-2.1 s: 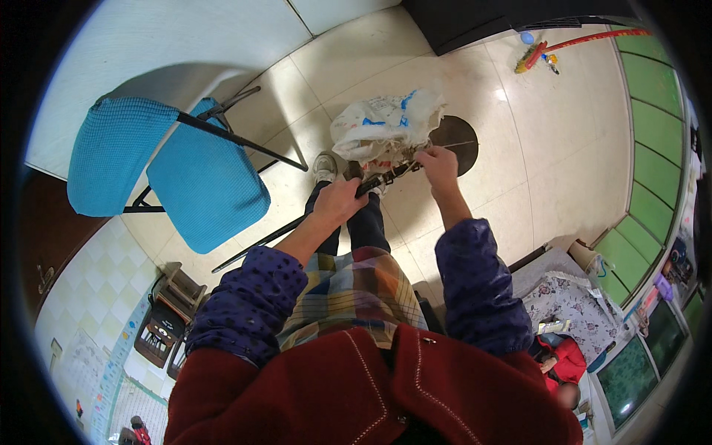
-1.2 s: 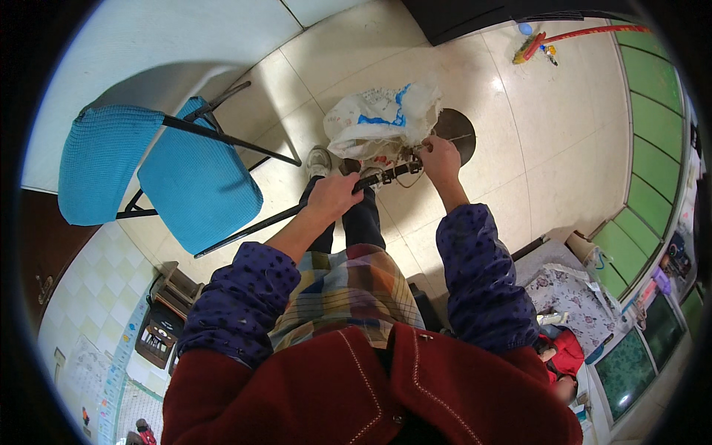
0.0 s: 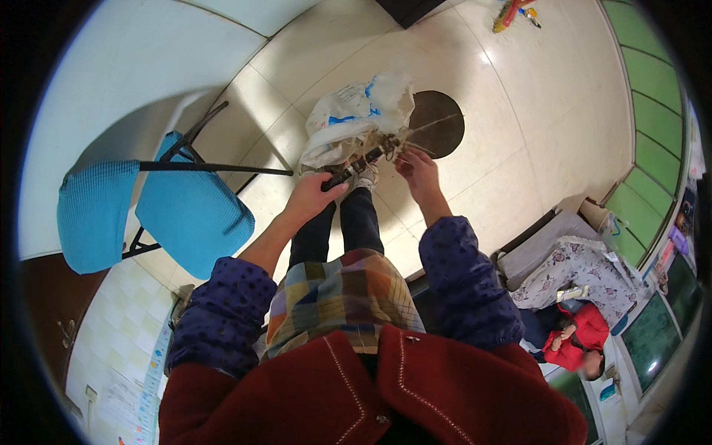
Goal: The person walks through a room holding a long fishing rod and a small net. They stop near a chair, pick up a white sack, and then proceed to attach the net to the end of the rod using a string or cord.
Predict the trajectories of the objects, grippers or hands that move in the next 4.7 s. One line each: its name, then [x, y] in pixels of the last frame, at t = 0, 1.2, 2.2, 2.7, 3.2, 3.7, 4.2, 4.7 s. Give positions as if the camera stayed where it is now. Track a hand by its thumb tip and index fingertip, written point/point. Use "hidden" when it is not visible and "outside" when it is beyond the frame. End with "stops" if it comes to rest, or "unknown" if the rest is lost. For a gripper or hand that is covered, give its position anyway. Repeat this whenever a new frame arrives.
long black steelyard scale rod with cords and round pan: [339, 178] [331, 161] [336, 180] [329, 194] [310, 200] [318, 195] [306, 195] [314, 193]
small dark metal counterweight: hidden [348, 160] [328, 168] [329, 175] hidden hidden hidden hidden
left hand: [346, 186]/[332, 190] [334, 168]/[325, 189] [342, 191]/[325, 189] [339, 200]/[329, 195] [309, 218]/[301, 211] [317, 212]/[308, 201] [307, 206]/[299, 198] [312, 210]/[305, 202]
right hand: [406, 154]/[405, 147] [389, 144]/[387, 144] [431, 175]/[424, 146] [460, 229]/[437, 233] [305, 312]/[301, 301] [378, 156]/[384, 146] [423, 178]/[415, 178] [361, 135]/[376, 124]

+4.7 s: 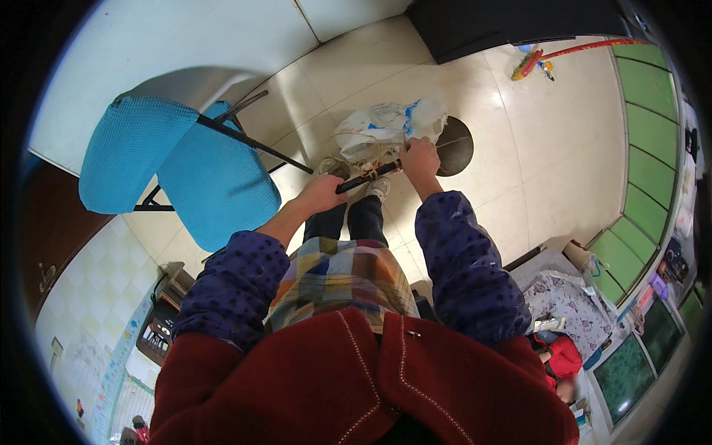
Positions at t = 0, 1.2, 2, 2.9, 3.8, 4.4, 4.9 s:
long black steelyard scale rod with cords and round pan: [349, 185] [347, 181] [317, 189] [324, 201] [319, 208] [318, 213] [317, 201]
white plastic sack with blue print: [388, 128] [383, 130] [369, 130] [373, 139] [370, 142] stops
small dark metal counterweight: hidden [340, 166] [303, 176] [313, 186] [300, 195] [303, 203] [311, 189]
left hand: [346, 199]/[338, 191] [348, 192]/[339, 191] [310, 182]/[307, 203] [318, 186]/[327, 207] [312, 202]/[313, 221] [306, 206]/[309, 231] [303, 212]/[299, 206]
right hand: [399, 145]/[411, 139] [425, 135]/[414, 135] [432, 127]/[423, 129] [427, 155]/[430, 159] [434, 171]/[445, 170] [428, 175]/[438, 172] [433, 173]/[444, 171]

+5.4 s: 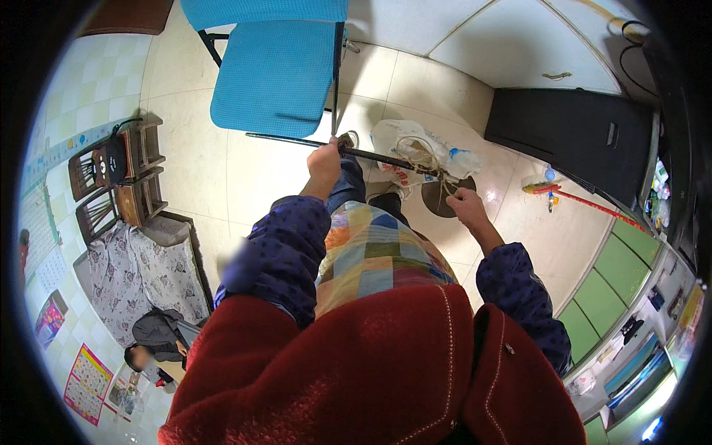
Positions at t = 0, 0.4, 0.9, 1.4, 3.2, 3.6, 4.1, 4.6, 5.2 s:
long black steelyard scale rod with cords and round pan: [355, 152] [362, 156] [359, 164] [359, 164] [354, 158] [353, 160] [361, 161] [362, 164] [356, 171]
small dark metal counterweight: [346, 141] [358, 144] [348, 154] [356, 154] [352, 149] [353, 152] [354, 153] [354, 155] [350, 159]
left hand: [331, 152]/[333, 146] [347, 160]/[338, 150] [347, 170]/[332, 161] [347, 174]/[334, 161] [358, 166]/[339, 154] [353, 167]/[339, 155] [357, 167]/[342, 156] [355, 167]/[343, 162] [348, 170]/[339, 171]
right hand: [448, 200]/[454, 204] [446, 200]/[454, 203] [448, 201]/[457, 203] [450, 203]/[459, 205] [454, 204]/[461, 207] stops

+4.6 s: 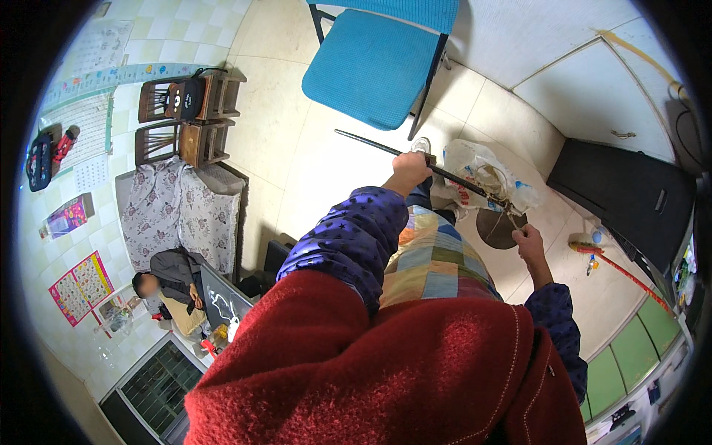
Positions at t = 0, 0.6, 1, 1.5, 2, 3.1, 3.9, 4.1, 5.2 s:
small dark metal counterweight: [429, 159] [426, 162] [428, 167] [422, 164] [421, 165] [411, 154] stops
left hand: [428, 170]/[418, 163] [421, 171]/[411, 170] [422, 165]/[414, 174] [423, 172]/[411, 177] [409, 168]/[407, 174] [403, 168]/[406, 160] [397, 167]/[401, 157] [400, 167]/[402, 157] [405, 164]/[408, 160]

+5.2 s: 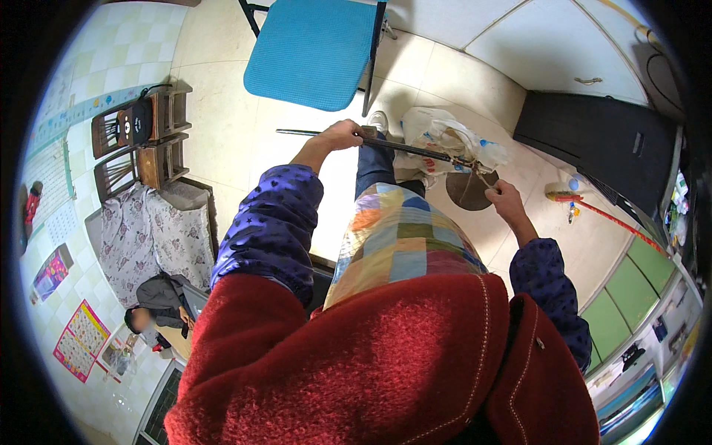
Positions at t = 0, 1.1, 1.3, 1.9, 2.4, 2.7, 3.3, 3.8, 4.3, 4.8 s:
long black steelyard scale rod with cords and round pan: [379, 142] [382, 133] [385, 132] [386, 125] [390, 122] [390, 123] [384, 128] [380, 144] [383, 142] [384, 135]
small dark metal counterweight: [368, 132] [369, 123] [372, 121] [377, 120] [378, 114] [379, 116] [372, 117] [367, 130] [368, 132] [377, 125]
left hand: [360, 142]/[362, 138] [361, 133]/[357, 123] [370, 133]/[360, 123] [370, 125]/[368, 115] [382, 118]/[369, 101] [377, 118]/[369, 108] [367, 129]/[361, 117] [359, 146]/[358, 132] [361, 143]/[363, 138] [356, 132]/[362, 126]

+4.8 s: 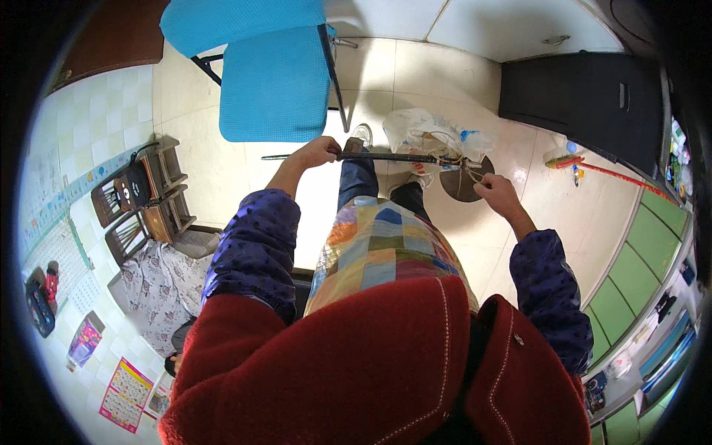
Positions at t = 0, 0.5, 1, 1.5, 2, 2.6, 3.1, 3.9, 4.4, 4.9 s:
long black steelyard scale rod with cords and round pan: [360, 156] [361, 149] [368, 146] [343, 146] [350, 142] [357, 141] [356, 145] [357, 147] [348, 147] [341, 149]
small dark metal counterweight: [353, 146] [350, 139] [356, 135] [324, 132] [338, 128] [342, 131] [337, 128] [341, 131] [334, 129] [325, 130]
left hand: [334, 159]/[339, 150] [336, 151]/[340, 146] [336, 149]/[340, 139] [317, 149]/[323, 138] [322, 145]/[327, 136] [325, 147]/[329, 140] [325, 149]/[330, 141] [328, 150]/[334, 143] [319, 149]/[323, 142] [310, 151]/[315, 141]
right hand: [477, 187]/[484, 188] [474, 190]/[481, 192] [466, 194]/[472, 195] [454, 200]/[460, 201] [451, 180]/[457, 185] [457, 167]/[454, 162] [464, 138]/[457, 138] [459, 147]/[453, 148] [446, 166]/[442, 175] [451, 180]/[447, 188]

